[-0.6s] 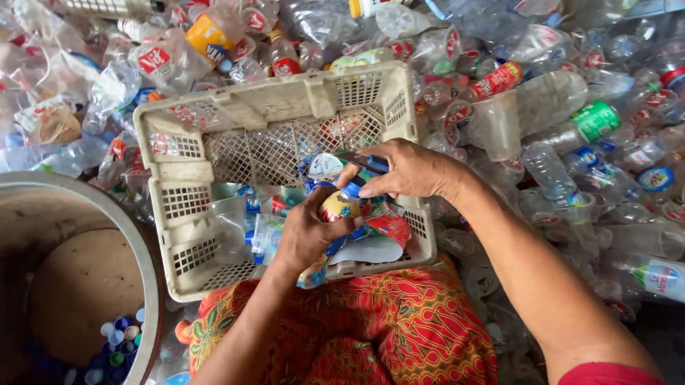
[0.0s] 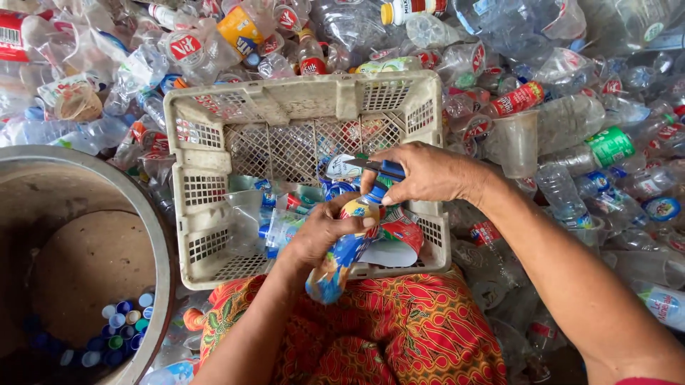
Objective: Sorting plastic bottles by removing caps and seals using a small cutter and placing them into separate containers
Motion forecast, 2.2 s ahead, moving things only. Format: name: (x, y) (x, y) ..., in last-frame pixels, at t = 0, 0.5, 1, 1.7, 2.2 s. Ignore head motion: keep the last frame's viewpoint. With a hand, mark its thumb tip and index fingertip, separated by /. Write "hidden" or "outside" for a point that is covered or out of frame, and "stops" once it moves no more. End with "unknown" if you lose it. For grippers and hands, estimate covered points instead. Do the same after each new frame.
milk tea plastic bottle: (345, 245) (362, 228) (356, 209) (361, 212) (365, 209)
blue utility cutter: (381, 168) (429, 125) (412, 137) (389, 201) (388, 196)
blue bottle cap: (377, 196) (420, 141) (89, 329) hidden hidden
left hand: (370, 226)/(368, 204) (390, 199)/(384, 187) (338, 174)/(341, 163) (355, 165)/(362, 167) (369, 163)/(372, 166)
right hand: (383, 206)/(367, 179) (422, 160)/(411, 135) (380, 137)/(388, 134) (370, 204)/(383, 193) (382, 213)/(384, 204)

